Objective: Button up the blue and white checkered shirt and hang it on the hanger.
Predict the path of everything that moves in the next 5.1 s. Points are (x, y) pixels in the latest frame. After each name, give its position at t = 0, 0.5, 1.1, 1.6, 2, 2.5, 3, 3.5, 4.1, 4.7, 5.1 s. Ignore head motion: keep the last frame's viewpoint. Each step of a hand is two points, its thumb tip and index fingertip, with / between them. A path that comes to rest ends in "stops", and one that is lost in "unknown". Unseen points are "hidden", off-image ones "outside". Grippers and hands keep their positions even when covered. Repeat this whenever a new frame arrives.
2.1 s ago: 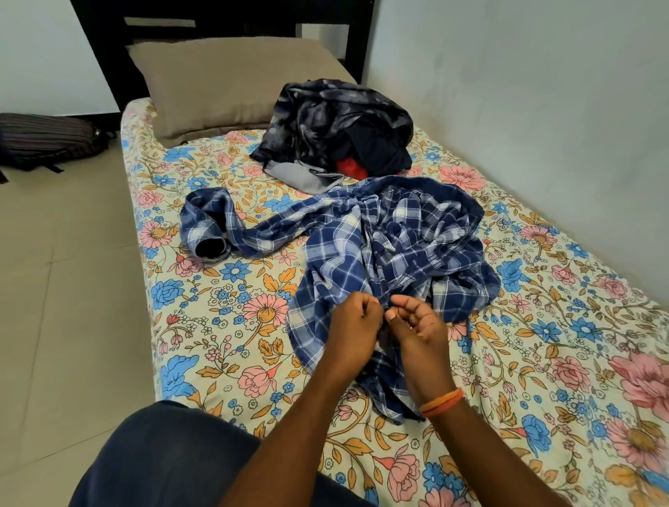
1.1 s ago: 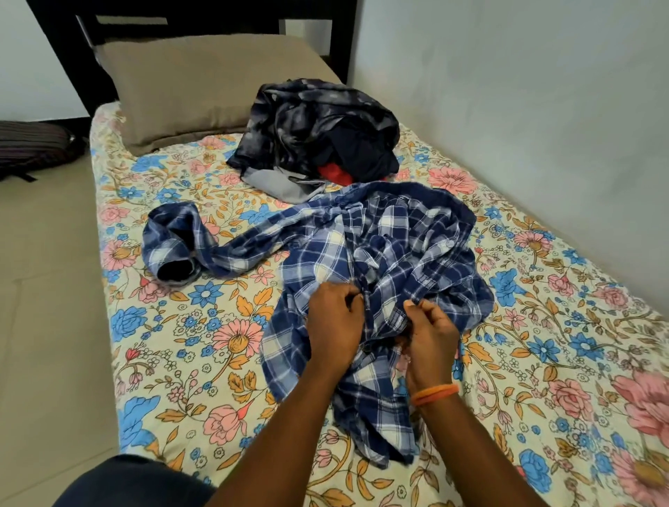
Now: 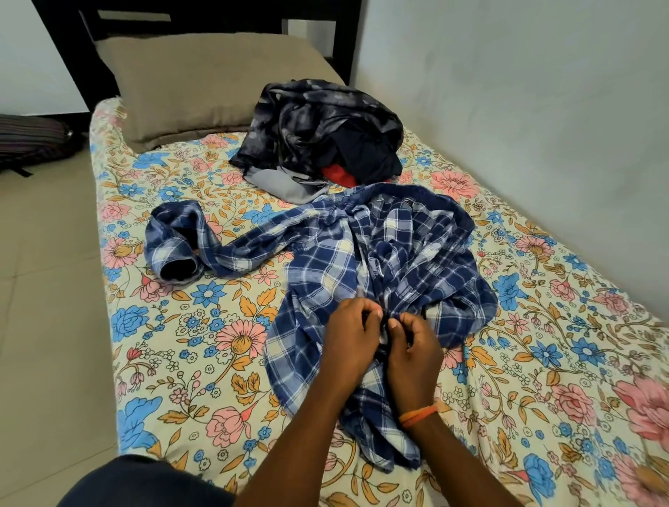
blue and white checkered shirt: (371, 279) (373, 296) (371, 297) (370, 296) (371, 297) (376, 291) (384, 285) (378, 277) (365, 295) stops
left hand: (377, 309)/(382, 315) (377, 337)/(383, 342) (372, 335)/(381, 335) (365, 333)/(373, 356) (370, 336)/(373, 353) (360, 289)/(361, 283) (384, 290)/(379, 280) (387, 293)/(388, 297) (373, 321)/(382, 324) (381, 321)/(378, 324) (363, 321)/(373, 336)
right hand: (395, 320)/(390, 324) (388, 346)/(399, 328) (385, 347)/(396, 336) (380, 348)/(389, 338) (391, 340)/(391, 332) (411, 306)/(414, 308) (410, 298)/(411, 302) (409, 301)/(410, 300) (390, 329)/(390, 323) (381, 332)/(379, 330) (380, 336)/(378, 336)

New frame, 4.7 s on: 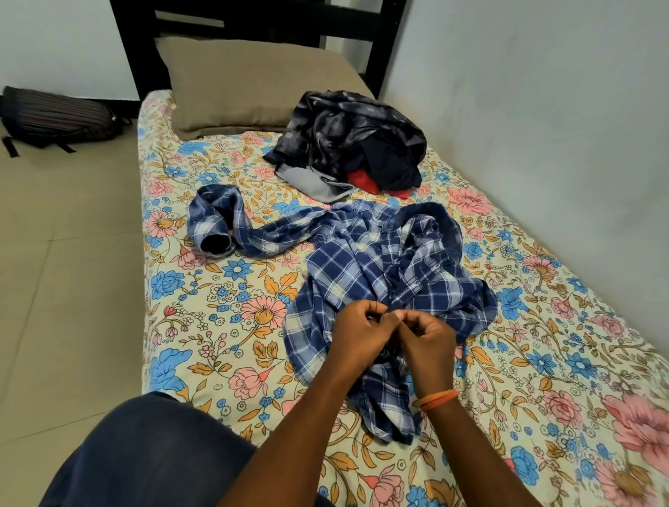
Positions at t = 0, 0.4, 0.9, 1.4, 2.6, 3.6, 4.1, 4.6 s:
left hand: (393, 306)/(390, 310) (377, 307)/(384, 321) (392, 318)/(385, 310) (377, 274)/(376, 269) (397, 280)/(397, 286) (384, 303)/(392, 302) (385, 304)/(392, 313) (395, 306)/(394, 304)
right hand: (392, 317)/(391, 315) (391, 320)/(389, 320) (412, 280)/(415, 288) (423, 283)/(427, 285) (408, 289)/(410, 292) (395, 311)/(396, 306) (400, 316)/(395, 314) (426, 288)/(420, 297)

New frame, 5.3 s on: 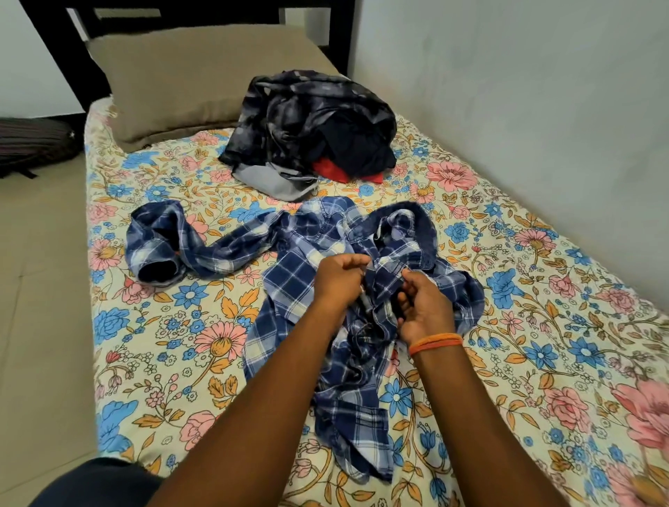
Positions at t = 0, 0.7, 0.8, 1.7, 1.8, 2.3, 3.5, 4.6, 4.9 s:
blue and white checkered shirt: (364, 298) (367, 302) (369, 304) (369, 306) (370, 307) (350, 298) (351, 301) (349, 305) (345, 309)
left hand: (355, 275)/(368, 266) (380, 268)/(375, 267) (376, 264)/(372, 267) (379, 275)/(382, 268) (384, 276)/(385, 269) (382, 278)/(389, 275) (370, 279)/(376, 276) (367, 283)/(367, 304) (311, 301)/(312, 305)
right hand: (398, 273)/(401, 282) (393, 267)/(392, 268) (403, 267)/(402, 270) (410, 276)/(412, 276) (408, 278)/(409, 279) (404, 284)/(404, 298) (389, 285)/(382, 284) (387, 285)/(380, 289) (385, 263)/(382, 264)

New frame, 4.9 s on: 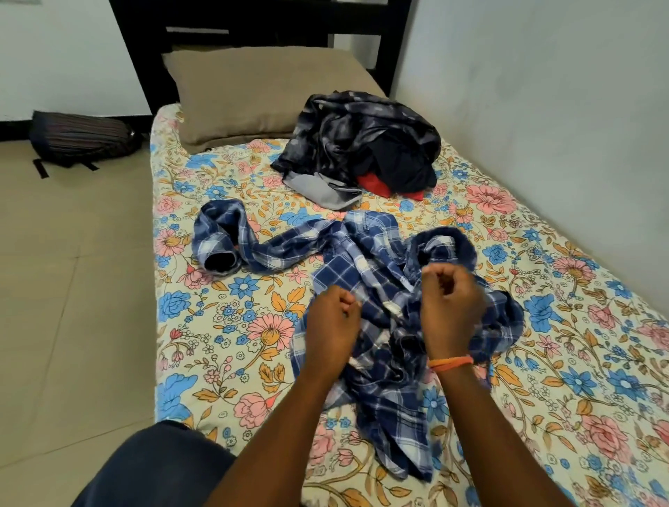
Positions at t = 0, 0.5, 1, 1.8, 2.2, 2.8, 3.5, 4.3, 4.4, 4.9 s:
blue and white checkered shirt: (389, 314) (380, 288) (379, 310) (391, 314) (403, 318) (446, 353) (446, 353) (417, 319) (407, 323) (424, 322)
pink plastic hanger: hidden hidden hidden hidden outside outside outside (546, 321) (539, 311) (666, 102)
left hand: (356, 303)/(358, 307) (214, 269)/(232, 280) (315, 321)/(308, 285) (334, 348)/(332, 343) (384, 355)/(348, 354) outside (532, 422)/(531, 437) (443, 236)/(417, 250) (426, 257)/(405, 263) (389, 191)/(384, 213)
right hand: (433, 274)/(430, 274) (230, 248)/(245, 243) (385, 338)/(373, 310) (351, 337)/(350, 334) (406, 357)/(403, 328) outside (549, 422)/(546, 412) (511, 312)/(520, 300) (506, 307)/(515, 296) (516, 176)/(558, 159)

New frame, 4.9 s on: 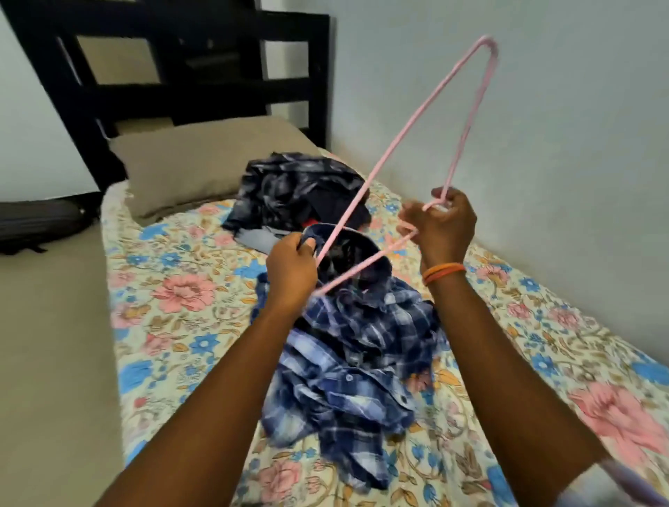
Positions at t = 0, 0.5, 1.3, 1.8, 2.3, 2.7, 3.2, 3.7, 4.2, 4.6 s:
blue and white checkered shirt: (350, 345) (99, 339) hidden hidden hidden hidden hidden hidden hidden hidden
pink plastic hanger: (418, 183) (20, 136) hidden hidden hidden hidden hidden hidden hidden hidden
left hand: (310, 241)/(306, 260) (87, 196)/(73, 224) unknown
right hand: (402, 215)/(428, 198) (245, 194)/(264, 168) unknown

